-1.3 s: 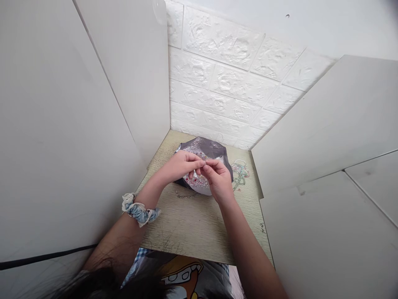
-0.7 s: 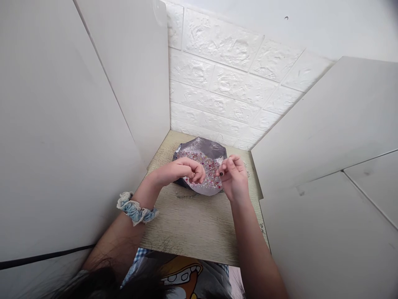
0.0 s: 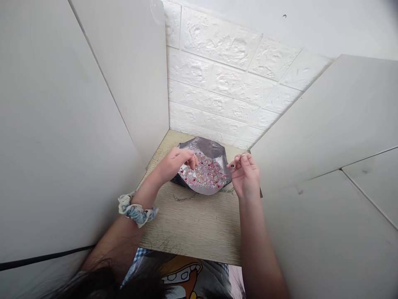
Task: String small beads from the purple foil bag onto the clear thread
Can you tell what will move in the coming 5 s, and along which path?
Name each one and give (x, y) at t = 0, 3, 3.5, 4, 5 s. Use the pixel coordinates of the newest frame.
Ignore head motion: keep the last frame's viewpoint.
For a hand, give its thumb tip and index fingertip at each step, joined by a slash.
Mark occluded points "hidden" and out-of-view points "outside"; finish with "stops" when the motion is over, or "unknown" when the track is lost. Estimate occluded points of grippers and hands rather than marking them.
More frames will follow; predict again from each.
left hand: (193, 153)/(193, 171) (186, 160)/(185, 166) (184, 160)/(183, 167) (183, 160)/(182, 167) (180, 156)/(180, 166)
right hand: (243, 157)/(243, 158) (224, 163)/(220, 163) (211, 167)/(212, 170) (185, 175)/(178, 177) (202, 168)/(194, 168)

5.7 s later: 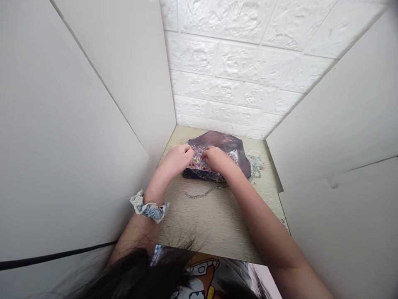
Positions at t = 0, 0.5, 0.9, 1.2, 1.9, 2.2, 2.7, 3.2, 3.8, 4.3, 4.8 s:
clear thread with strung beads: hidden (200, 150) (206, 153) (212, 158) (211, 159) (211, 159) (210, 159) (210, 160) (210, 160) (211, 160) (213, 163)
left hand: (191, 153)/(190, 162) (199, 150)/(198, 156) (206, 155)/(205, 159) (214, 159)/(212, 167) (212, 160)/(205, 166) (213, 160)/(206, 167) (211, 161)/(205, 167) (212, 161)/(204, 166) (212, 161)/(204, 166) (213, 161)/(208, 169) (216, 162)/(210, 173)
right hand: (207, 159)/(203, 161) (205, 159)/(204, 163) (214, 152)/(213, 156) (218, 156)/(216, 157) (215, 159)/(216, 158) (214, 159)/(214, 158) (214, 159)/(215, 158) (214, 160)/(215, 159) (214, 161)/(214, 159) (212, 163)/(212, 161) (216, 164)/(216, 170)

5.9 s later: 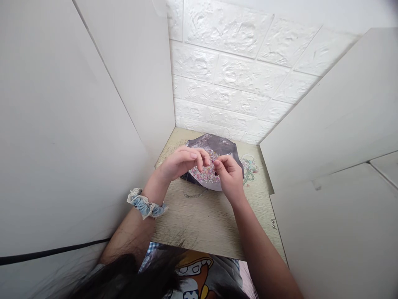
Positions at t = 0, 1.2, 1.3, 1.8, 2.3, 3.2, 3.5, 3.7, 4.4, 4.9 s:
clear thread with strung beads: (213, 164) (222, 152) (223, 152) (224, 151) (221, 156) (210, 159) (205, 152) (205, 152) (206, 152) (207, 155)
left hand: (197, 159)/(200, 172) (181, 150)/(181, 164) (178, 144)/(179, 163) (174, 140)/(176, 162) (200, 149)/(191, 162) (211, 157)/(208, 164) (206, 150)/(205, 156) (205, 149)/(205, 155) (208, 149)/(205, 157) (209, 154)/(207, 161)
right hand: (215, 162)/(216, 166) (260, 151)/(257, 157) (260, 151)/(257, 157) (262, 151)/(259, 156) (230, 158)/(229, 161) (212, 164)/(208, 165) (211, 177)/(207, 179) (211, 174)/(210, 179) (207, 174)/(207, 178) (209, 165)/(207, 167)

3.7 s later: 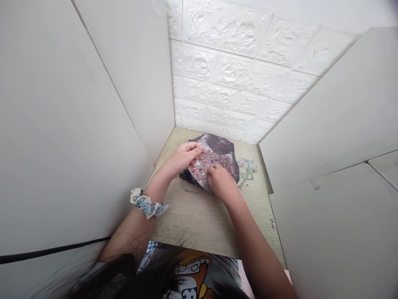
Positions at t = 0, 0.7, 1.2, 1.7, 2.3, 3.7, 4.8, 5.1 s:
clear thread with strung beads: (204, 151) (205, 151) (206, 154) (210, 159) (210, 159) (208, 157) (198, 143) (199, 142)
left hand: (205, 148)/(204, 155) (208, 149)/(205, 156) (209, 154)/(207, 161) (212, 159)/(212, 166) (211, 160)/(209, 168) (212, 156)/(204, 168) (200, 142)/(200, 147) (200, 141)/(200, 146)
right hand: (211, 174)/(209, 178) (207, 174)/(206, 178) (209, 164)/(207, 166) (216, 157)/(214, 158) (213, 159)/(211, 158) (212, 161)/(208, 158) (206, 166)/(201, 167) (202, 167)/(201, 170)

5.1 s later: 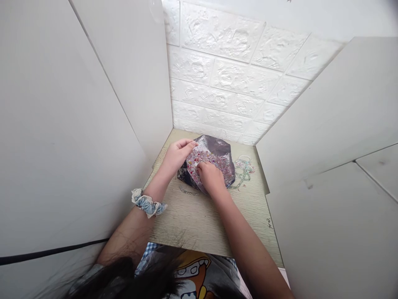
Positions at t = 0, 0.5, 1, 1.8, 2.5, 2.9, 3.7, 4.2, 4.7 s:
clear thread with strung beads: (197, 144) (194, 142) (201, 149) (209, 159) stops
left hand: (197, 143)/(198, 147) (195, 141)/(196, 145) (203, 149)/(202, 153) (209, 159)/(211, 162) (209, 159)/(209, 162) (209, 159)/(210, 162) (207, 160)/(208, 165) (209, 159)/(209, 167) (210, 160)/(214, 165)
right hand: (200, 168)/(199, 171) (199, 169)/(198, 172) (199, 166)/(198, 168) (214, 156)/(212, 155) (211, 158)/(211, 156) (212, 157)/(212, 155) (210, 159)/(211, 157) (209, 160)/(210, 159) (210, 162)/(211, 160)

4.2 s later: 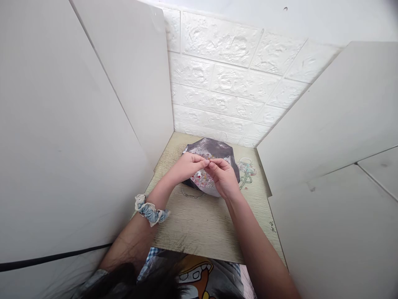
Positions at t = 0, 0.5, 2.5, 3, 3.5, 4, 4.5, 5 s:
clear thread with strung beads: (208, 163) (210, 163) (209, 159) (207, 157) (204, 153) (204, 153) (206, 155) (207, 156)
left hand: (211, 162)/(211, 170) (212, 163)/(216, 168) (209, 158)/(206, 163) (208, 158)/(206, 162) (206, 154)/(204, 158) (206, 152)/(204, 157) (209, 156)/(207, 159) (209, 156)/(207, 161)

